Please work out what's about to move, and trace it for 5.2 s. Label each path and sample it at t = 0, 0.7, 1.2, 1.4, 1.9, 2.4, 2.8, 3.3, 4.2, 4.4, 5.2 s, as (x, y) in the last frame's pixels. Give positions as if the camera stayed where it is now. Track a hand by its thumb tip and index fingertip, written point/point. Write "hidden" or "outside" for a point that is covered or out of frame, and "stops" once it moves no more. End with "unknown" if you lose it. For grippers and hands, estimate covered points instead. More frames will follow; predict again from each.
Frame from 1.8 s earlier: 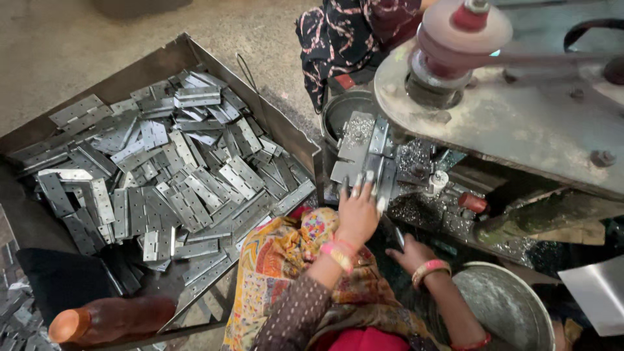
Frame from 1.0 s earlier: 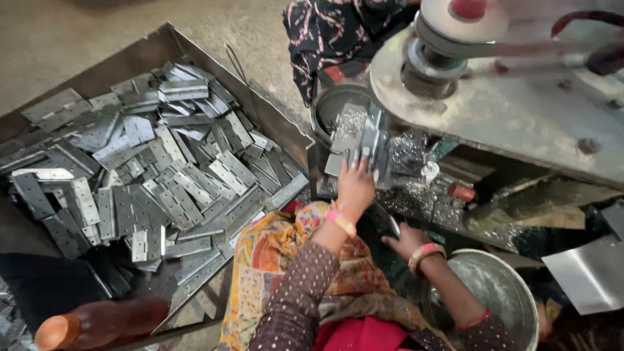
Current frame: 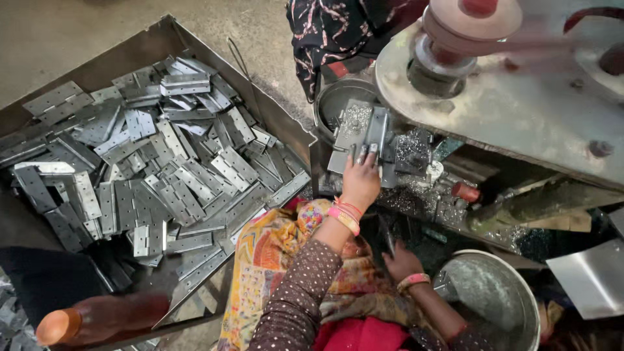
steel hinge: (376, 135) (378, 128) (393, 187) (386, 154) (379, 167) (380, 153) (377, 136) (376, 135) (379, 126) stops
metal machine lever handle: (387, 239) (390, 227) (390, 223) (389, 224) (388, 223) (386, 236) (390, 229) (391, 223) (388, 235) (394, 239) (422, 229)
left hand: (377, 171)/(375, 165) (374, 162)/(373, 158) (380, 200)/(381, 189) (386, 183)/(389, 171) (373, 193)/(365, 176) (372, 180)/(366, 172) (378, 165)/(370, 160) (376, 172)/(374, 166) (378, 163)/(377, 156) (381, 175)/(378, 170) (242, 166)/(233, 145)
right hand: (383, 252)/(395, 243) (386, 244)/(400, 239) (383, 238)/(397, 230) (382, 238)/(398, 233) (382, 240)/(399, 235) (381, 249)/(393, 244) (385, 241)/(398, 236) (384, 242)/(400, 237) (384, 252)/(394, 249) (387, 247)/(399, 241) (414, 243)/(431, 238)

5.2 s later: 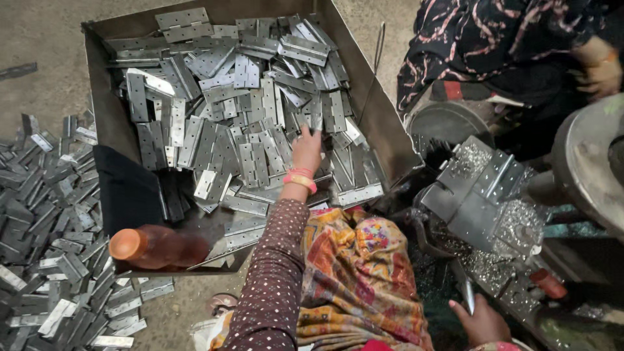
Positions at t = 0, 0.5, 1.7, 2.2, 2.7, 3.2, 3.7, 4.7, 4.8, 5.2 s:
steel hinge: (312, 117) (304, 124) (455, 202) (456, 197) (466, 185) (469, 177) (473, 171) (469, 214) (446, 196) (438, 195)
metal machine lever handle: (466, 291) (464, 291) (433, 273) (434, 273) (425, 285) (426, 283) (424, 287) (434, 276) stops
left hand: (316, 149)/(316, 126) (316, 141)/(312, 118) (442, 232)/(440, 222) (448, 230)/(441, 218) (448, 221)/(440, 214) (457, 219)/(455, 211) (458, 205)/(456, 199) (468, 248)/(476, 238) (465, 240)/(473, 229) (435, 226)/(431, 207)
right hand: (451, 301)/(471, 304) (449, 299)/(469, 302) (421, 286)/(438, 288) (422, 287)/(439, 288) (416, 294)/(430, 295) (414, 296)/(429, 295) (416, 299)/(429, 299) (422, 285)/(438, 286) stops

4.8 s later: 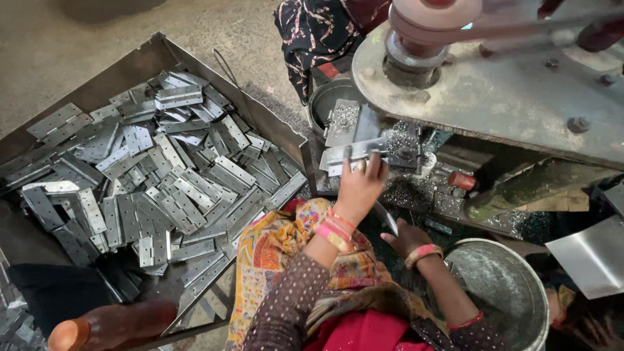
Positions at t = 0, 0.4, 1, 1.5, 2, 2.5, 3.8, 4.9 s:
steel hinge: (353, 153) (353, 156) (367, 152) (370, 133) (370, 129) (370, 126) stops
steel hinge: (232, 175) (232, 175) (232, 175) (232, 175) (232, 175) (232, 175) (236, 172) (367, 151)
metal machine lever handle: (390, 222) (391, 223) (388, 234) (391, 237) (394, 225) (394, 222) (418, 228) (390, 234)
left hand: (376, 178)/(377, 167) (357, 181)/(347, 167) (367, 183)/(362, 176) (373, 166)/(367, 162) (375, 169)/(371, 164) (371, 163)/(368, 157) (242, 173)/(244, 167) (373, 172)/(365, 165)
right hand: (384, 236)/(399, 231) (383, 237)/(400, 232) (385, 248)/(397, 243) (388, 245)/(400, 241) (390, 241)/(404, 235) (389, 241)/(406, 235) (410, 242)/(426, 235) (387, 243)/(399, 240)

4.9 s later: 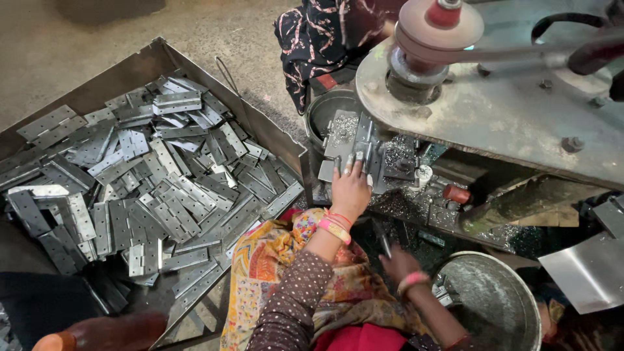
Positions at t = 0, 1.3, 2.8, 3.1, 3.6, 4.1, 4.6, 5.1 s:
steel hinge: (365, 161) (366, 146) (366, 138) (369, 187) (351, 171) (365, 170) (365, 168) (366, 164)
left hand: (369, 181)/(361, 174) (369, 174)/(361, 165) (366, 174)/(364, 171) (367, 212)/(365, 204) (369, 187)/(371, 174) (369, 198)/(361, 188) (361, 195)/(357, 186) (362, 195)/(358, 187)

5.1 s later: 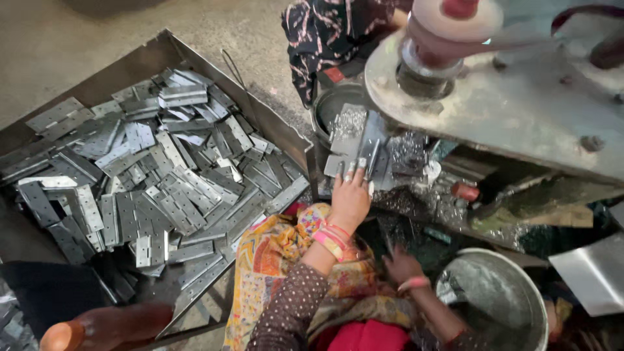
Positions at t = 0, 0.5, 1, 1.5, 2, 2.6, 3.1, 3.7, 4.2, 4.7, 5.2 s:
steel hinge: (372, 158) (372, 140) (372, 138) (372, 137) (374, 131) (374, 128) (374, 128) (374, 128) (374, 128) (374, 128) hidden
steel hinge: hidden hidden hidden hidden hidden (215, 167) (231, 179) (368, 173) (369, 160) (373, 160) (373, 142)
metal machine lever handle: (388, 243) (390, 242) (394, 228) (394, 235) (394, 240) (423, 234) (419, 236) (393, 236) (393, 229) (392, 241) (391, 246)
left hand: (368, 189)/(364, 182) (374, 173)/(368, 169) (376, 178)/(373, 170) (377, 174)/(373, 171) (379, 170)/(375, 167) (223, 172)/(221, 162) (242, 188)/(244, 178) (373, 210)/(374, 197) (374, 194)/(368, 184) (371, 189)/(367, 181) (371, 185)/(366, 180)
right hand: (382, 253)/(392, 246) (385, 251)/(397, 249) (387, 248)/(404, 242) (387, 251)/(403, 245) (387, 254)/(398, 251) (411, 249)/(429, 241) (410, 249)/(424, 240) (386, 248)/(403, 242) (386, 245)/(403, 238) (386, 251)/(402, 245) (386, 257)/(395, 248)

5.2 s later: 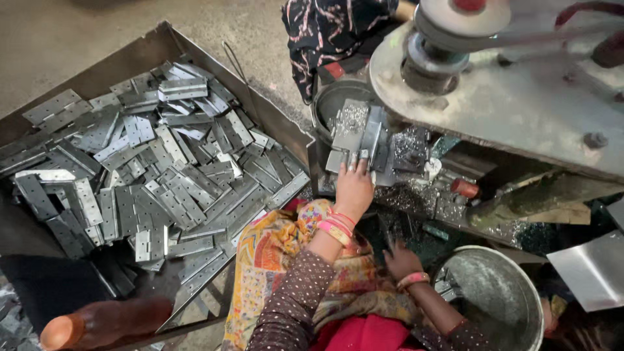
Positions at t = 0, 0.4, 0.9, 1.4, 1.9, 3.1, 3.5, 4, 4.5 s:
steel hinge: (373, 137) (375, 131) (374, 127) (372, 130) (389, 176) (359, 138) (366, 131) (377, 137) (374, 139)
metal machine lever handle: (389, 240) (390, 238) (394, 229) (393, 225) (390, 226) (386, 241) (392, 228) stops
left hand: (371, 179)/(366, 174) (380, 170)/(374, 168) (378, 158)/(372, 159) (376, 171)/(372, 169) (385, 193)/(384, 183) (359, 175)/(355, 168) (357, 143)/(354, 135) (377, 173)/(367, 167) (382, 192)/(377, 186)
right hand: (384, 251)/(393, 242) (387, 248)/(400, 243) (387, 246)/(402, 240) (386, 241)/(401, 236) (383, 238)/(398, 231) (382, 250)/(392, 246) (386, 243)/(402, 237) stops

